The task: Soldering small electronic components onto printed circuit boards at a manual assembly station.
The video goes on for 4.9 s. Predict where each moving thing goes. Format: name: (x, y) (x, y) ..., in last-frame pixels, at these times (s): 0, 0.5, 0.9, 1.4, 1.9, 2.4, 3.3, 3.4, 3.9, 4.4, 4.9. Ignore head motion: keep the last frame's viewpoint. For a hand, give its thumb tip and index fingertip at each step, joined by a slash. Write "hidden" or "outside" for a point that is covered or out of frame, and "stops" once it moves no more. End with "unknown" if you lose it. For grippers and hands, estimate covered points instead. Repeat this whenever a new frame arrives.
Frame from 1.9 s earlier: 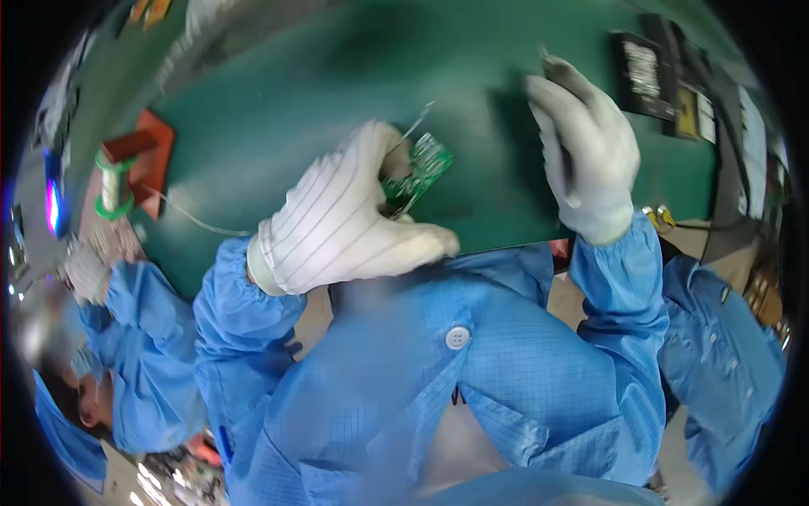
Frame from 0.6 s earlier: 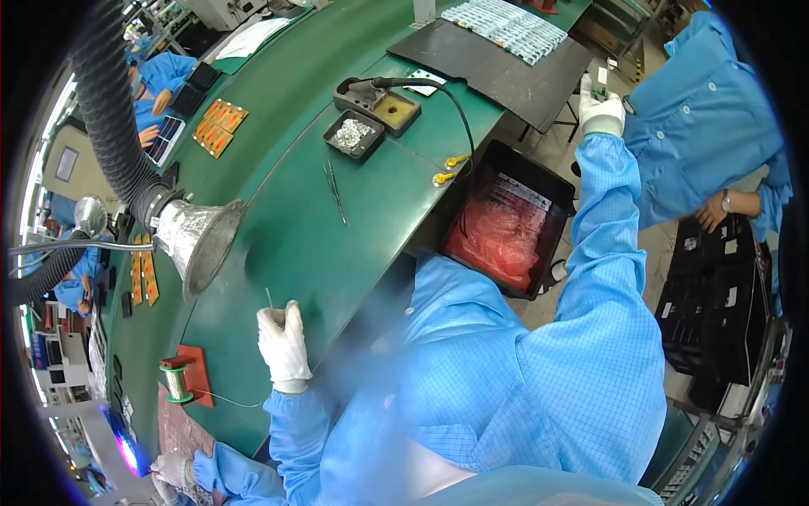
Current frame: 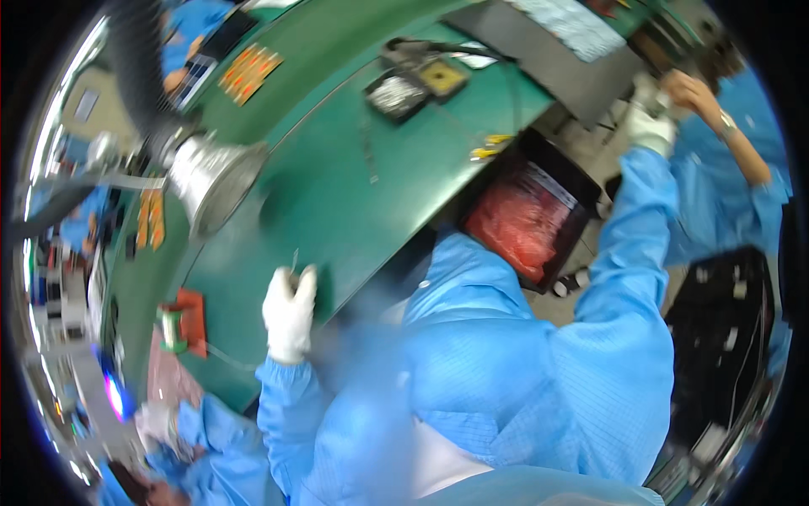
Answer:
solder wire: (234, 363) (255, 370) (182, 227) (235, 253) (248, 323) (231, 314) (209, 302) (211, 309) (182, 273) (182, 273) hidden
long white and orange circuit board: (158, 218) (158, 218) (158, 218) (157, 212) (192, 227) (222, 269) (228, 264) stops
long white and orange circuit board: (257, 77) (257, 77) (257, 77) (244, 71) (285, 109) (277, 186) stops
long white and orange circuit board: (143, 219) (143, 219) (143, 219) (143, 219) (143, 219) (143, 219) (144, 212) (144, 213) (133, 226) (154, 436) (255, 384)
long white and orange circuit board: (241, 67) (241, 67) (241, 67) (241, 67) (241, 67) (241, 67) (252, 57) (253, 55) (260, 49) (359, 202) (302, 229)
left hand: (311, 273)/(299, 286) (298, 272)/(291, 276) (192, 236)/(186, 246) (166, 224)/(167, 226) (199, 271)/(191, 263) (235, 261)/(232, 267) (150, 240)/(146, 241) (149, 240)/(148, 238) (125, 250)/(120, 249) (191, 462)/(162, 439) (290, 372)/(281, 363)
right hand: (667, 101)/(656, 87) (437, 150)/(431, 136) (260, 100)/(267, 88) (256, 85)/(263, 83) (325, 43)/(331, 52) (304, 99)/(312, 96) (274, 50)/(282, 45) (278, 46)/(288, 40) (281, 23)/(289, 30) (372, 235)/(369, 242) (341, 186)/(352, 176)

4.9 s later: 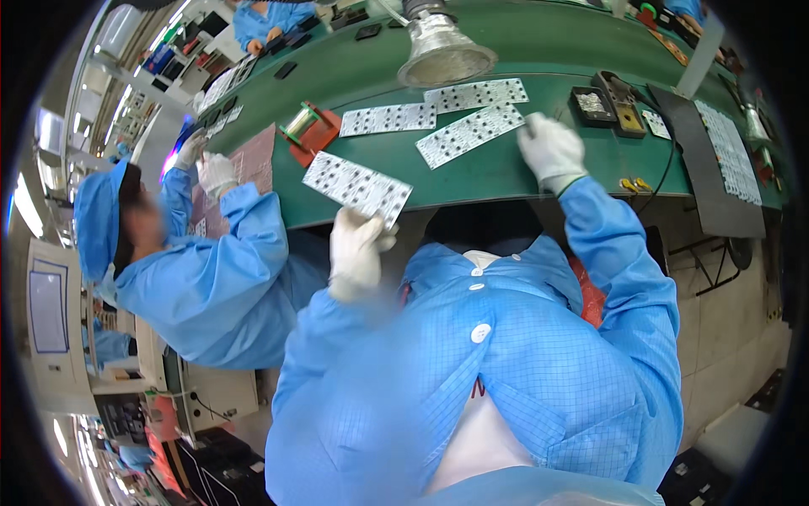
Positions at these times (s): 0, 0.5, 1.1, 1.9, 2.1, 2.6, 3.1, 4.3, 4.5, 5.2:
solder wire: hidden hidden (303, 224) (326, 216) (314, 232) (311, 226) (325, 225) (361, 222) stops
metal tweezers: hidden hidden (559, 117) (521, 181) (569, 136) (584, 133) stops
soldering iron: (632, 94) (632, 94) (632, 94) (632, 94) (632, 94) (652, 106) (665, 142) (582, 187) stops
long white and orange circuit board: (356, 187) (386, 178) (376, 167) stops
long white and orange circuit board: (470, 135) (473, 133) (473, 133) (473, 133) (473, 133) (486, 147) (490, 145) (487, 155) stops
left hand: (380, 214)/(374, 207) (211, 234)/(251, 234) (391, 186)/(367, 179) (461, 148)/(442, 140) (454, 175)/(435, 172) (474, 180)/(460, 154) (479, 170)/(471, 160) (505, 186)/(506, 176) stops
right hand: (519, 131)/(530, 132) (577, 128)/(581, 131) (566, 137)/(572, 139) (533, 182)/(533, 172) (574, 149)/(578, 143) (666, 135)/(668, 115) (660, 141)/(665, 138) (575, 196)/(578, 178) stops

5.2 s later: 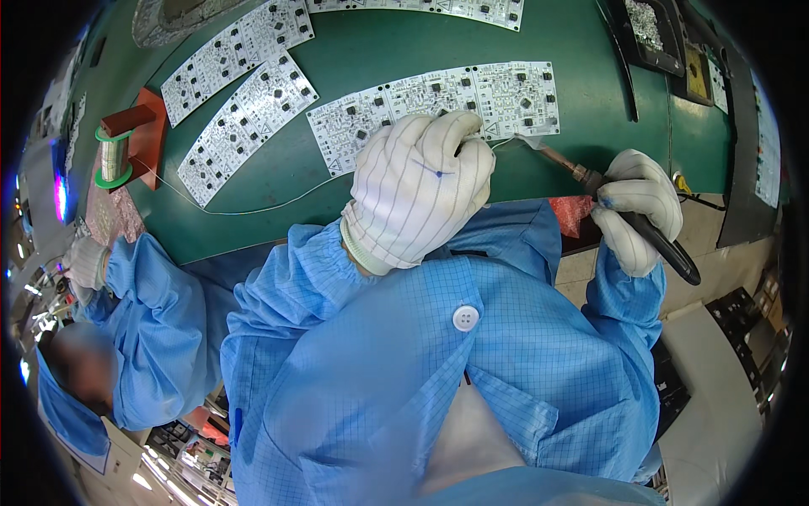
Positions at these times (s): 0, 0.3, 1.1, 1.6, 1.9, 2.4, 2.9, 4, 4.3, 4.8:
solder wire: (253, 213) (255, 214) (249, 222) (252, 224) (234, 234) (218, 246) (218, 250) (219, 244) (220, 248) (196, 265)
soldering iron: (609, 194) (612, 197) (612, 205) (625, 206) (725, 149) (728, 148) (734, 160) (550, 134) (543, 137) (533, 137)
long white and orange circuit board: (435, 105) (435, 105) (429, 107) (434, 109) (438, 112) (435, 109) (421, 113) stops
left hand: (468, 159)/(474, 143) (467, 161)/(472, 145) (458, 169)/(466, 150) (461, 167)/(468, 153) (462, 175)/(464, 172) (419, 175)/(415, 161) (411, 169)/(401, 161) (400, 180)/(390, 176) (394, 186)/(386, 182) (343, 197)/(339, 197)
right hand: (594, 223)/(606, 195) (594, 222)/(606, 193) (593, 205)/(606, 182) (610, 202)/(619, 184) (695, 127)/(709, 124) (731, 139)/(727, 138) (726, 154)/(732, 142) (582, 138)/(585, 120) (575, 149)/(585, 127) (573, 149)/(584, 128)

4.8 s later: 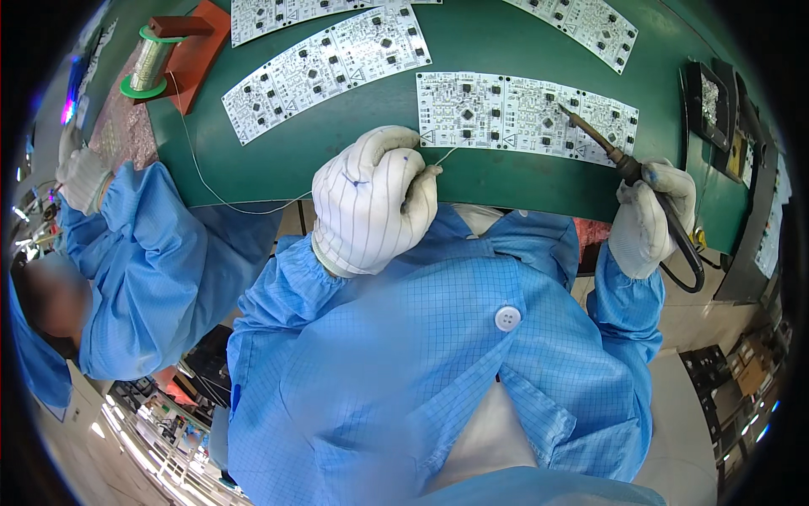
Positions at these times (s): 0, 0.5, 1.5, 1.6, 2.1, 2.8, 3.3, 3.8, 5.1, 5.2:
solder wire: (227, 205) (224, 208) (228, 199) (228, 200) (228, 198) (215, 199) (208, 232) (218, 235) (242, 190) (243, 191)
soldering iron: (633, 172) (634, 166) (573, 82) (573, 83) (572, 81) (664, 136) (657, 133) (660, 133) (619, 132) (618, 130)
long white and orange circuit board: (528, 116) (528, 116) (515, 116) (515, 117) (515, 115) (528, 104) (521, 124) (524, 145) (498, 140) (497, 141)
left hand: (417, 170)/(417, 169) (414, 159)/(412, 153) (430, 118)/(421, 107) (430, 117)/(421, 107) (431, 118)/(420, 107) (429, 112)/(395, 109) (409, 190)/(349, 212) (444, 231)/(385, 277) (468, 136)/(467, 131) (479, 138)/(468, 127)
right hand: (634, 186)/(648, 172) (635, 175)/(647, 162) (574, 95)/(571, 80) (576, 94)/(571, 78) (575, 92)/(566, 72) (638, 132)/(652, 117) (623, 125)/(648, 109) (625, 126)/(651, 113) (625, 129)/(613, 116) (625, 126)/(610, 114)

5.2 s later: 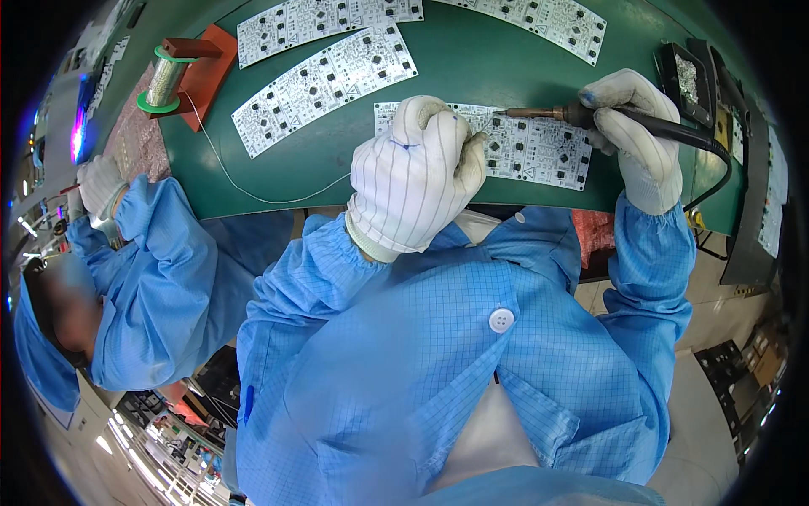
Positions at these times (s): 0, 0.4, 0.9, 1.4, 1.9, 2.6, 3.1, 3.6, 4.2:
solder wire: (253, 197) (230, 175) (206, 124) (205, 118) hidden hidden hidden (251, 197) (258, 178)
soldering iron: (597, 118) (595, 114) (609, 135) (665, 154) (719, 157) (692, 145) (689, 178) (667, 165) (635, 134)
long white and orange circuit board: (324, 85) (324, 85) (324, 85) (324, 85) (324, 85) (324, 85) (336, 78) (454, 105) (457, 103)
long white and orange circuit board: (487, 143) (489, 144) (486, 151) (486, 149) (111, 27) hidden hidden hidden hidden
left hand: (468, 141)/(456, 131) (466, 129)/(440, 104) (480, 145)/(478, 109) (479, 145)/(486, 113) (131, 61)/(139, 20) outside (314, 117)/(298, 74) (482, 157)/(485, 121) (470, 151)/(470, 139)
right hand: (601, 112)/(587, 103) (602, 109)/(587, 100) (619, 147)/(607, 124) (682, 169)/(676, 141) (718, 161)/(721, 153) (704, 157)/(697, 135) (699, 199)/(705, 172) (655, 174)/(678, 153) (628, 138)/(644, 125)

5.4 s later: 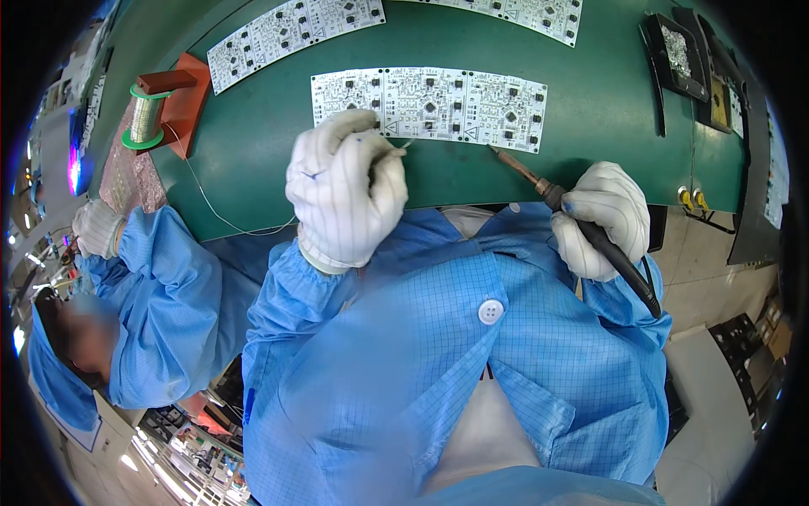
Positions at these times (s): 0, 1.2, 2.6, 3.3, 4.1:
soldering iron: (569, 209) (546, 194) (651, 119) (652, 116) (639, 111)
long white and orange circuit board: (430, 105) (467, 103) (498, 113) stops
left hand: (383, 153)/(384, 147) (425, 166)/(423, 155) (399, 151)/(392, 144) (377, 160)/(369, 158) (386, 142)/(378, 118)
right hand: (559, 211)/(573, 201) (533, 200)/(549, 191) (647, 127)/(664, 118) (646, 124)/(661, 114) (617, 114)/(625, 98)

